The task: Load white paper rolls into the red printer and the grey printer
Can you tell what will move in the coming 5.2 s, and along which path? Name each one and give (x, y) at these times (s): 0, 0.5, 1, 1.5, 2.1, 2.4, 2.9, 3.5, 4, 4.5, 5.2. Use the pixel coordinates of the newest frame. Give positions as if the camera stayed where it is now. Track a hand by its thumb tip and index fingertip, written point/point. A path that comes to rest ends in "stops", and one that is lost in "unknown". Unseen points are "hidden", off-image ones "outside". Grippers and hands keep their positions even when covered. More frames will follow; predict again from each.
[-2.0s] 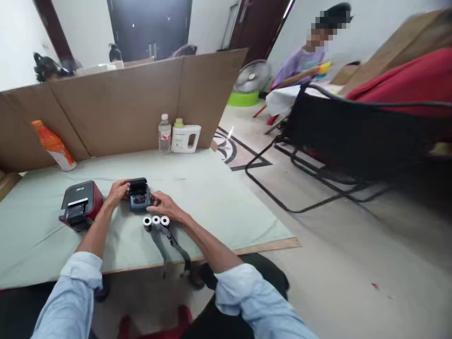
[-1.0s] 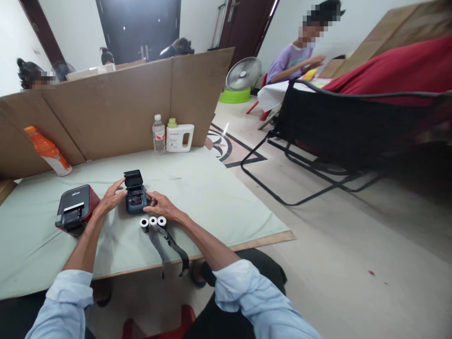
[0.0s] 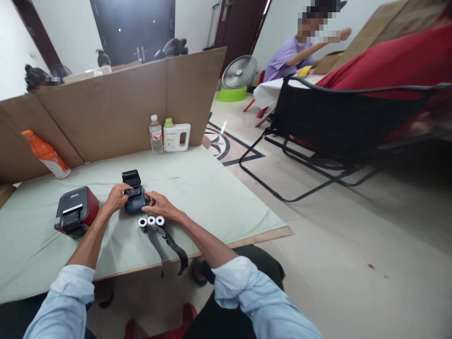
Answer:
dark roll with black core: (132, 191) (136, 181) (168, 194) (167, 206) (170, 215) (170, 215) (171, 215) (171, 214) (171, 214) (165, 219) (165, 219)
white roll with dark strip: (151, 222) (151, 222) (151, 222) (151, 222) (151, 222) (151, 222) (152, 224) (153, 224) (152, 224) (144, 213) (128, 193)
left hand: (126, 196)/(135, 192) (133, 185)/(137, 185) (160, 196)/(164, 200) (165, 206)/(172, 206) (153, 217)/(158, 210) (143, 226)/(150, 221) (146, 228)/(158, 222) (144, 224)/(155, 216) (152, 230)/(157, 222) (143, 218)/(148, 209) (127, 196)/(125, 193)
right hand: (142, 210)/(139, 194) (147, 195)/(146, 184) (168, 199)/(171, 201) (183, 205)/(180, 210) (182, 214)/(181, 216) (176, 219)/(176, 220) (176, 218)/(175, 219) (176, 216)/(172, 215) (176, 214)/(172, 213) (167, 210)/(161, 203) (162, 204)/(168, 211)

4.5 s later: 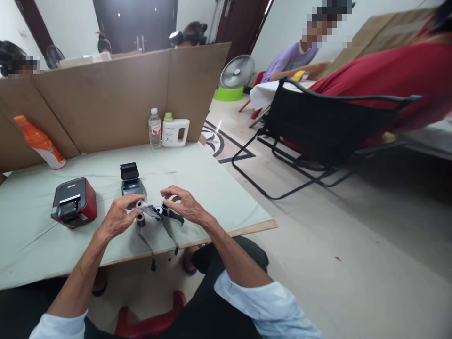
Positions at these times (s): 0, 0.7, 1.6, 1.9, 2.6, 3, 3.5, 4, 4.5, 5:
white roll with dark strip: (141, 204) (125, 185) (130, 183) (131, 184) (128, 184) (127, 188) (128, 189) (126, 188) (127, 188) hidden
left hand: (141, 209)/(146, 200) (125, 188)/(123, 184) (128, 187)/(129, 183) (128, 187)/(129, 183) (125, 185)/(126, 178) (126, 177)/(124, 167) (121, 195)/(126, 188) (127, 191)/(129, 192) (118, 178)/(117, 165) (121, 183)/(126, 178)
right hand: (164, 201)/(158, 195) (159, 197)/(164, 203) (138, 184)/(134, 183) (139, 185)/(133, 185) (136, 193)/(136, 195) (130, 193)/(133, 196) (133, 190)/(132, 191) (130, 191)/(130, 191) (128, 194)/(131, 196) (129, 197)/(131, 199)

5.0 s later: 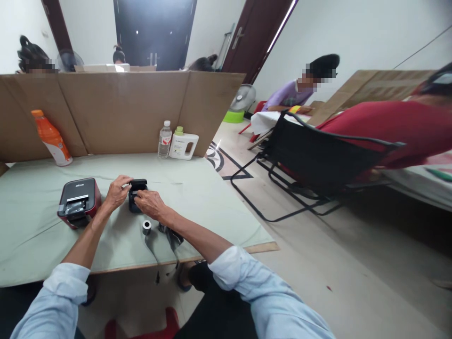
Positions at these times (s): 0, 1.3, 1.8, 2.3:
left hand: (130, 186)/(135, 183) (124, 208)/(136, 193) (136, 210)/(135, 193) (136, 210)/(135, 194)
right hand: (136, 201)/(137, 203) (138, 207)/(135, 206) (147, 204)/(143, 190) (146, 205)/(142, 190)

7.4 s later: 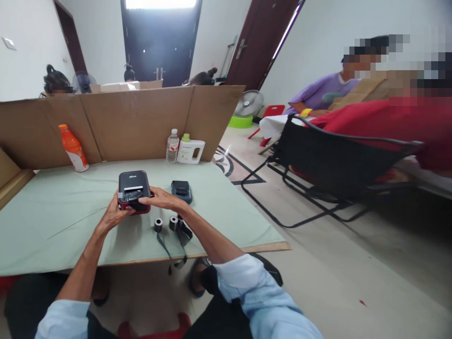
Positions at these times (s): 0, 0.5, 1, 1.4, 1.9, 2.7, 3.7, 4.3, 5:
red printer with black lid: (134, 192) (150, 194) (150, 193) (150, 194) (149, 194) (150, 195) (151, 193) (149, 190) (155, 190)
thick white roll with dark strip: hidden hidden hidden hidden hidden hidden (149, 195) (149, 195) (144, 184)
left hand: (134, 210)/(128, 190) (150, 209)/(144, 191) unknown
right hand: (138, 201)/(136, 193) (155, 200)/(151, 194) (157, 204)/(152, 192) (158, 209)/(157, 183) (161, 208)/(157, 188) (158, 205)/(157, 187) (157, 205)/(155, 195) (155, 203)/(153, 185) (150, 174)/(149, 179)

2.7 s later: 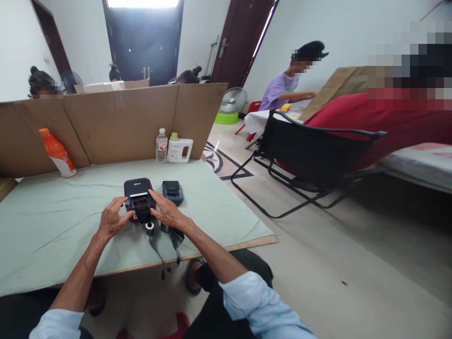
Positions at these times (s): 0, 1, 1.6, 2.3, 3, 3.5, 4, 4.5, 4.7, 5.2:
thick white roll with dark strip: hidden (139, 200) (139, 200) (133, 188) (151, 194) (179, 223) (175, 222) (175, 216) (175, 217) (170, 218)
left hand: (131, 211)/(130, 199) (131, 211)/(131, 203) (129, 211)/(129, 201) (135, 193)/(131, 185) (154, 197)/(157, 192) (177, 221)/(183, 223) (172, 221)/(178, 223) (162, 217)/(175, 208) (148, 215)/(160, 210) (146, 232)/(152, 222)
right hand: (149, 209)/(147, 191) (148, 209)/(145, 199) (146, 207)/(142, 188) (138, 178)/(137, 183) (180, 181)/(180, 180) (215, 254)/(208, 245) (177, 233)/(172, 226) (176, 228)/(176, 214) (175, 226)/(172, 214) (169, 228)/(166, 217)

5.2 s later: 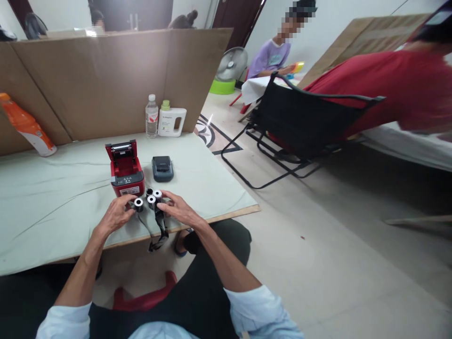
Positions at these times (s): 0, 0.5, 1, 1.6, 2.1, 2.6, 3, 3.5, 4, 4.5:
white roll with dark strip: (138, 204) (139, 203) (124, 204) (124, 201) (118, 179) (125, 173) (124, 179) (124, 179) hidden hidden
left hand: (134, 210)/(139, 200) (138, 209)/(142, 196) (124, 208)/(130, 201) (122, 206)/(127, 199) (112, 182)/(116, 176) (117, 174)/(122, 169) (111, 170)/(114, 165) (110, 164)/(105, 147) (115, 186)/(113, 167) (114, 192)/(117, 175)
right hand: (157, 205)/(154, 194) (154, 207)/(152, 195) (156, 204)/(155, 190) (138, 216)/(132, 196) (137, 193)/(125, 191) (140, 186)/(127, 182) (136, 186)/(126, 183) (130, 191)/(123, 189) (130, 194)/(122, 191) (128, 195)/(123, 194)

